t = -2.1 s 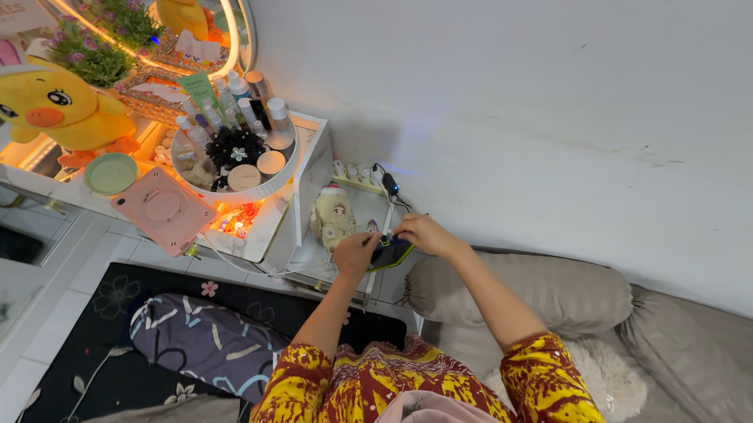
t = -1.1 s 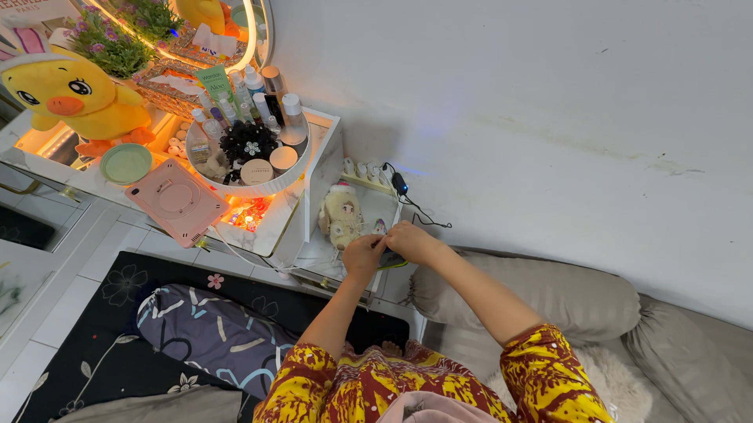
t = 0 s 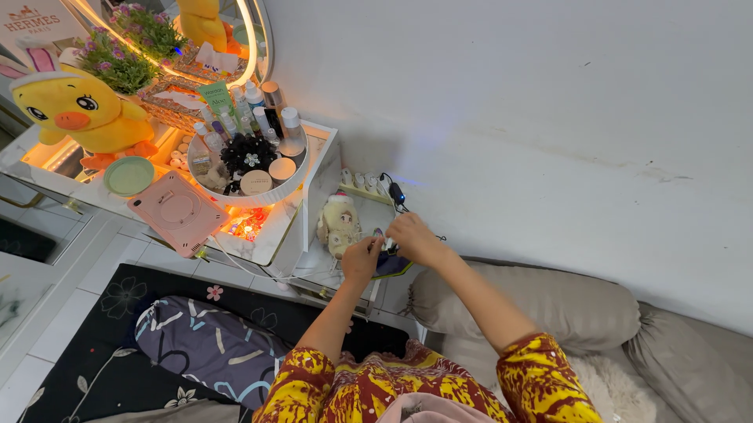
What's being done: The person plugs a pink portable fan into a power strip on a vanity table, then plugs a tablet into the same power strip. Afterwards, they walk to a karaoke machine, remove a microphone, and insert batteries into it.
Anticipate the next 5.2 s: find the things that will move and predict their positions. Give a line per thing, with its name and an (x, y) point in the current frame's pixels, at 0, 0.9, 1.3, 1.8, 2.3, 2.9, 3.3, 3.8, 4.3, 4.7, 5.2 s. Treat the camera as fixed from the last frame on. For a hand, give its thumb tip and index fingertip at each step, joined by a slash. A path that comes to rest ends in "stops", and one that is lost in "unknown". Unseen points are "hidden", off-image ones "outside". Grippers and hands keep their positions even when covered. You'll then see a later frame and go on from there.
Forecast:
tablet in blue and green case: (392, 262) (388, 255) (394, 226) (386, 223) (328, 257) (352, 261) (381, 247) (395, 193) (368, 169) (363, 167) (367, 177)
white charging cable: (389, 242) (389, 263) stops
small cream plush doll: (340, 223) (340, 223) (340, 223) (340, 223) (340, 223) (340, 223) (340, 223) (340, 221) (361, 222) (356, 232) (355, 231)
left hand: (382, 239)/(379, 242) (340, 241)/(345, 244) (326, 235)/(352, 242) (315, 230)/(314, 219) (265, 279)/(253, 256) (301, 283)/(290, 263) (336, 275)/(324, 249) (348, 237)/(325, 234) (338, 230)/(337, 226) (343, 227)/(333, 221) (371, 250)/(349, 237)
right hand: (401, 252)/(390, 240) (411, 243)/(408, 238) (443, 216)/(438, 211) (443, 220)/(432, 188) (388, 235)/(377, 216) (427, 283)/(397, 266) (431, 241)/(427, 246) (414, 191)/(424, 186) (382, 166)/(384, 155) (377, 161)/(381, 153) (375, 165)/(382, 159)

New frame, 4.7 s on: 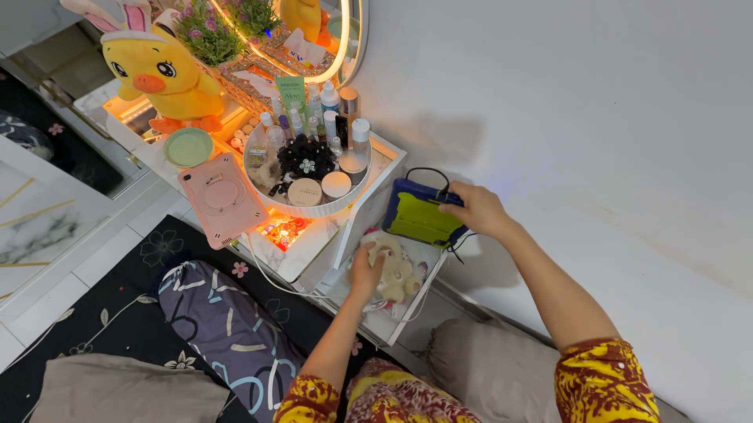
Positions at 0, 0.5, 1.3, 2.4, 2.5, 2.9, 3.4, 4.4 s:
tablet in blue and green case: (425, 214) (424, 220) (386, 225) (364, 221) (363, 221) (362, 221) (358, 224) (351, 255)
left hand: (381, 257)/(372, 246) (403, 289)/(383, 264) (380, 267)/(362, 256) (359, 251)/(353, 240) (359, 251)/(348, 237) (356, 253)/(348, 235) (356, 252)/(341, 234) (390, 364)/(396, 339)
right hand: (442, 206)/(450, 198) (437, 205)/(446, 199) (390, 208)/(404, 204) (350, 224)/(370, 223) (350, 223)/(369, 221) (350, 225)/(367, 222) (356, 234)/(372, 226) (471, 422)/outside

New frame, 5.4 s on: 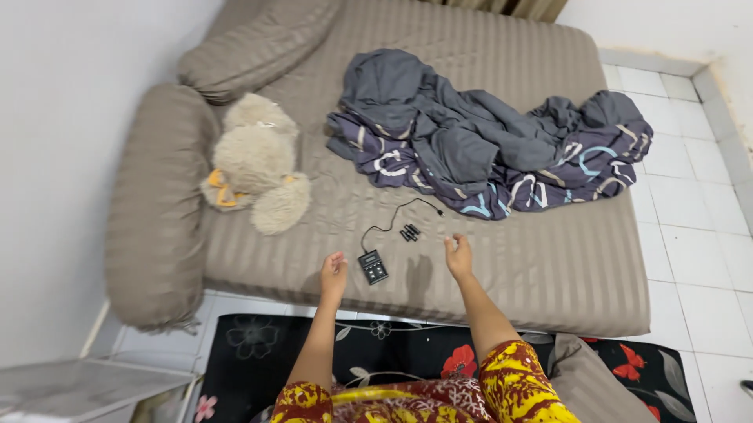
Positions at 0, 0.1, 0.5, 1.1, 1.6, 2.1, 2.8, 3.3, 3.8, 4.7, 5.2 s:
bunch of black batteries: (409, 233) (409, 233) (412, 232) (407, 232) (431, 253) (569, 282) outside outside outside hidden hidden
left hand: (346, 258)/(341, 250) (358, 255)/(353, 248) (357, 248)/(355, 244) (341, 248)/(345, 247) (341, 244)/(345, 241) (498, 242)/(514, 242) outside outside outside unknown
right hand: (445, 233)/(454, 230) (441, 236)/(451, 232) (409, 237)/(423, 224) (400, 234)/(405, 231) (436, 239)/(429, 239) (577, 269)/(571, 258) outside outside outside unknown

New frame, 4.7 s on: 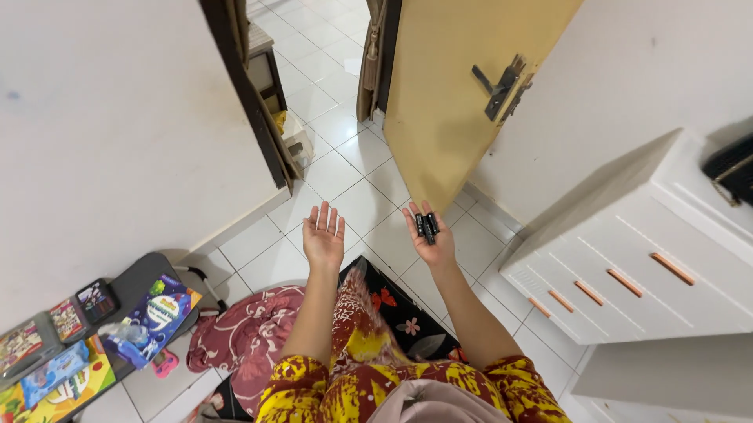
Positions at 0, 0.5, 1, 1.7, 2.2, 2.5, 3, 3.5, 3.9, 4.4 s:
bunch of black batteries: (427, 227) (411, 135) (375, 84) (344, 17) outside outside outside outside outside outside
left hand: (304, 221)/(316, 208) (326, 104)/(336, 98) (297, 70)/(306, 66) (287, 13)/(293, 10) outside outside outside outside outside outside
right hand: (437, 215)/(422, 203) (421, 125)/(410, 118) (380, 73)/(371, 68) (346, 9)/(339, 6) outside outside outside outside outside outside

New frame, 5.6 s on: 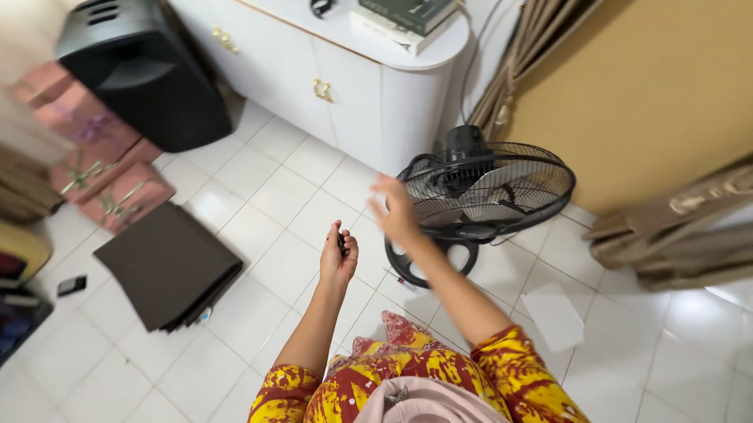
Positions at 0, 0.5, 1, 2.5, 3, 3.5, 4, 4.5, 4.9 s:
bunch of black batteries: (342, 244) (343, 190) (351, 153) (336, 45) outside outside stops
black standing fan: (473, 200) (468, 205) (466, 213) (436, 140) stops
left hand: (332, 226)/(338, 225) (339, 173)/(344, 175) (346, 138)/(351, 139) (335, 28)/(342, 32) outside outside stops
right hand: (369, 201)/(373, 190) (439, 156)/(443, 151) (429, 172)/(439, 174) outside outside outside outside outside outside

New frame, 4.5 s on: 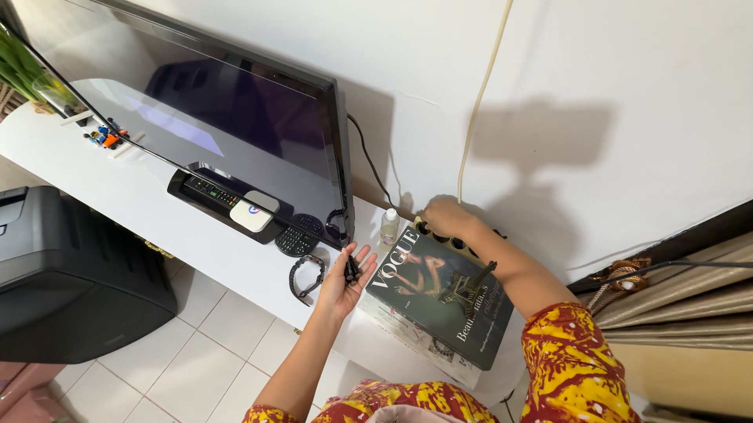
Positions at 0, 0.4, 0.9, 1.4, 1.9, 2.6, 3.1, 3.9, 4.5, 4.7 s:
bunch of black batteries: (352, 269) (352, 269) (344, 276) (272, 298) (155, 321) (109, 242) (132, 205) (162, 181) (151, 179) (152, 179)
left hand: (342, 249)/(356, 244) (343, 250)/(357, 244) (333, 257)/(350, 248) (258, 280)/(279, 269) (134, 311)/(155, 295) (89, 239)/(98, 230) (131, 207)/(129, 194) (162, 184)/(154, 164) (134, 172)/(130, 157) (130, 169)/(129, 157)
right hand: (429, 227)/(432, 221) (427, 229)/(421, 217) (472, 165)/(473, 139) (313, 264)/(322, 246) (148, 328)/(152, 312) (116, 228)/(112, 228) (173, 190)/(169, 175) (155, 188)/(159, 174) (155, 189)/(162, 167) (153, 189)/(162, 167)

